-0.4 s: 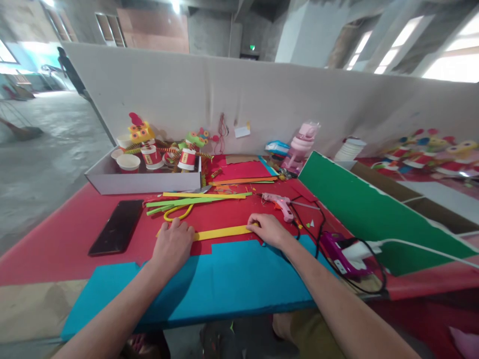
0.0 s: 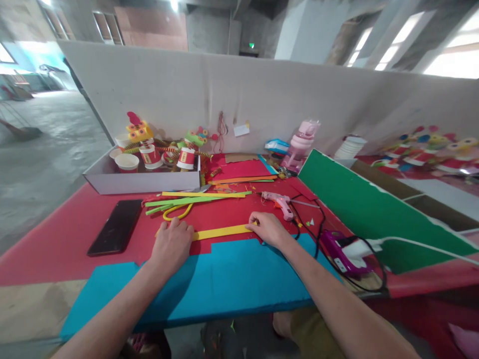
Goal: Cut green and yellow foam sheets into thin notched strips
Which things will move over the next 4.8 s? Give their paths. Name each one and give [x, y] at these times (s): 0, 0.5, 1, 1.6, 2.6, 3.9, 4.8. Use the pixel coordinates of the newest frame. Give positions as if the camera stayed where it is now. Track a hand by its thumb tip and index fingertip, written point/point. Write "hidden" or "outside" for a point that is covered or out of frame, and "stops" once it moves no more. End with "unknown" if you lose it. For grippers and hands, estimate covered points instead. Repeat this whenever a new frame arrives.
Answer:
left hand: [186, 234]/[188, 236] [186, 234]/[188, 236] [197, 239]/[223, 233] [199, 239]/[221, 236] [194, 240]/[220, 235] [168, 234]/[164, 239] [191, 243]/[194, 224]
right hand: [247, 226]/[250, 226] [247, 223]/[251, 225] [247, 225]/[251, 224] [247, 224]/[251, 223] [237, 257]/[236, 233] [203, 273]/[203, 238] [203, 273]/[203, 239]

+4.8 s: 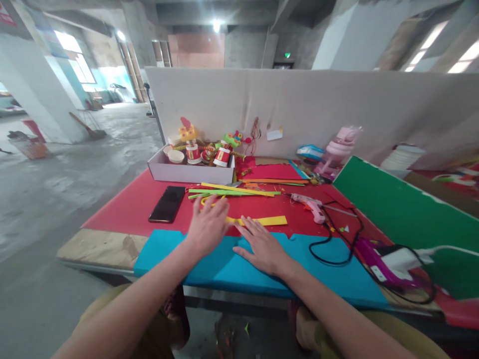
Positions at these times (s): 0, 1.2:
left hand: [229, 222]/[231, 208] [230, 248]/[223, 221]

